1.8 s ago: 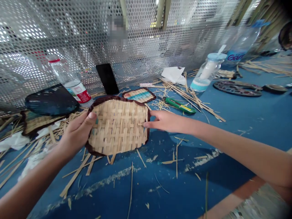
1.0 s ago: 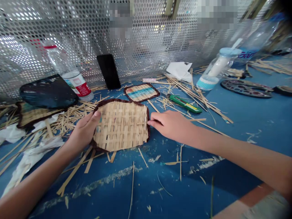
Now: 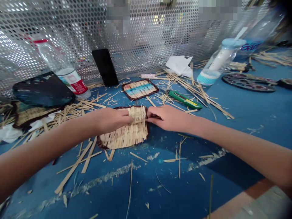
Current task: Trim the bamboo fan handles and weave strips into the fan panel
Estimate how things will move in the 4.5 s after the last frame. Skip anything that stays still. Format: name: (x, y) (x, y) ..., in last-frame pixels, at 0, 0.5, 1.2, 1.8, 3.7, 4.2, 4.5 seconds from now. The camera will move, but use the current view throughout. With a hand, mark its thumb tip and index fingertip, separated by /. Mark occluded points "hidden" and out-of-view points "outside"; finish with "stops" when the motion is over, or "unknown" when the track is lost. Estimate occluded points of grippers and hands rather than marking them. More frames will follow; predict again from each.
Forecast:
woven bamboo fan panel with dark rim and painted leaf: (123, 129) (124, 129) (124, 129) (124, 129) (128, 131) stops
long thin bamboo handle strip: (145, 120) (146, 122) (141, 122) (147, 121) (156, 121) stops
left hand: (120, 123)/(128, 125) (119, 118)/(128, 126) (122, 117)/(130, 122) (123, 113)/(139, 120) (144, 135)/(140, 123) (142, 134)/(145, 121) (142, 134)/(143, 121)
right hand: (148, 121)/(150, 121) (151, 121)/(153, 122) (150, 122)/(141, 124) (151, 122)/(141, 121) (162, 122)/(149, 119) (163, 118)/(155, 120) (162, 118)/(159, 120)

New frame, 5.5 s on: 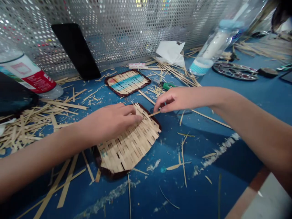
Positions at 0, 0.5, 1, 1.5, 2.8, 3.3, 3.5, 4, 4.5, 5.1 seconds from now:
left hand: (128, 122)/(140, 121) (130, 115)/(138, 120) (135, 116)/(139, 119) (134, 113)/(138, 119) (135, 116)/(138, 122) (134, 121)/(136, 123) unknown
right hand: (160, 113)/(155, 116) (164, 111)/(156, 113) (165, 111)/(156, 114) (165, 108)/(158, 112) (162, 114)/(154, 117) (162, 115)/(156, 117) (166, 118)/(159, 119) (163, 115)/(156, 118) (163, 112)/(155, 113) (164, 108)/(157, 112)

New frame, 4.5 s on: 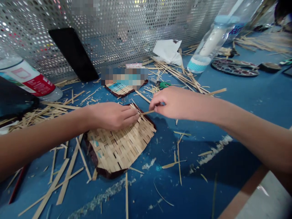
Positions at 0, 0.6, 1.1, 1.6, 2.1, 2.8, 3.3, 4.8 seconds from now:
left hand: (129, 118)/(137, 120) (133, 114)/(137, 119) (137, 116)/(141, 121) (134, 118)/(143, 121) (135, 119)/(145, 121) (136, 118)/(144, 119) (137, 119)/(143, 119) (144, 123)/(143, 122)
right hand: (158, 111)/(151, 113) (160, 108)/(153, 112) (161, 110)/(154, 114) (162, 111)/(155, 115) (161, 113)/(156, 118) (161, 113)/(155, 117) (157, 116)/(152, 119) (157, 116)/(154, 120)

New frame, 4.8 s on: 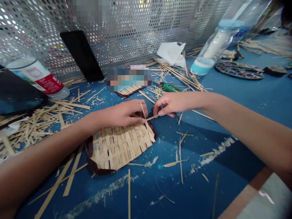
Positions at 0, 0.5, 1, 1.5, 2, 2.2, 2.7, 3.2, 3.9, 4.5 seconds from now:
woven bamboo fan panel with dark rim and painted leaf: (120, 139) (119, 139) (118, 138) (119, 139) (119, 139) (119, 138) (120, 136) (114, 114) (119, 87) (113, 78)
long thin bamboo handle strip: (153, 117) (150, 121) (148, 120) (149, 121) (150, 121) (149, 120) (148, 114) (148, 100) (154, 86) (145, 90)
left hand: (147, 122)/(146, 121) (143, 120)/(144, 120) (141, 121)/(142, 121) (136, 119)/(142, 124) (136, 120)/(139, 123) (136, 118)/(139, 120) (141, 119)/(139, 116) (143, 104)/(137, 104) (100, 64)/(91, 76) (86, 42)/(76, 60)
right hand: (160, 116)/(157, 119) (159, 121)/(159, 122) (155, 119)/(155, 121) (156, 120)/(158, 121) (156, 120)/(159, 121) (156, 119)/(158, 121) (157, 110)/(156, 113) (155, 101)/(154, 101) (159, 89)/(159, 88) (151, 92)/(156, 98)

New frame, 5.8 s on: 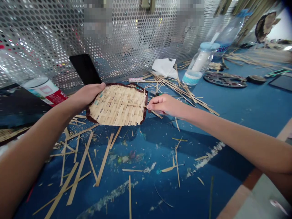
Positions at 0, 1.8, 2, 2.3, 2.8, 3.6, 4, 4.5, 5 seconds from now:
woven bamboo fan panel with dark rim and painted leaf: (118, 105) (119, 140) (117, 138) (117, 140) (117, 139) (117, 137) (105, 138) (83, 128) (60, 122)
long thin bamboo handle strip: (142, 106) (141, 128) (139, 128) (136, 131) (138, 131) (190, 142) (162, 140) (127, 138) (131, 139)
right hand: (146, 108)/(152, 112) (150, 127)/(148, 128) (146, 128)/(146, 129) (143, 131)/(146, 132) (143, 131)/(149, 133) (153, 147)/(139, 144) (138, 150)/(137, 150) (132, 141)/(133, 143) (132, 146)/(132, 145)

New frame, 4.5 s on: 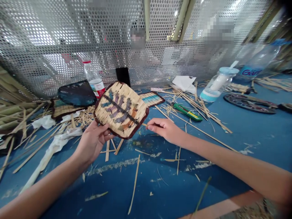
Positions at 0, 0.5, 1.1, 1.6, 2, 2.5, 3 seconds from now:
woven bamboo fan panel with dark rim and painted leaf: (121, 110) (116, 102) (113, 103) (113, 106) (114, 105) (114, 105) (120, 107)
long thin bamboo handle strip: (145, 125) (148, 124) (150, 128) stops
left hand: (112, 126)/(108, 118) (111, 124)/(113, 114) (116, 129)/(114, 118) (118, 135)/(116, 129) (117, 132)/(115, 118) (119, 133)/(117, 125) (121, 129)/(119, 118)

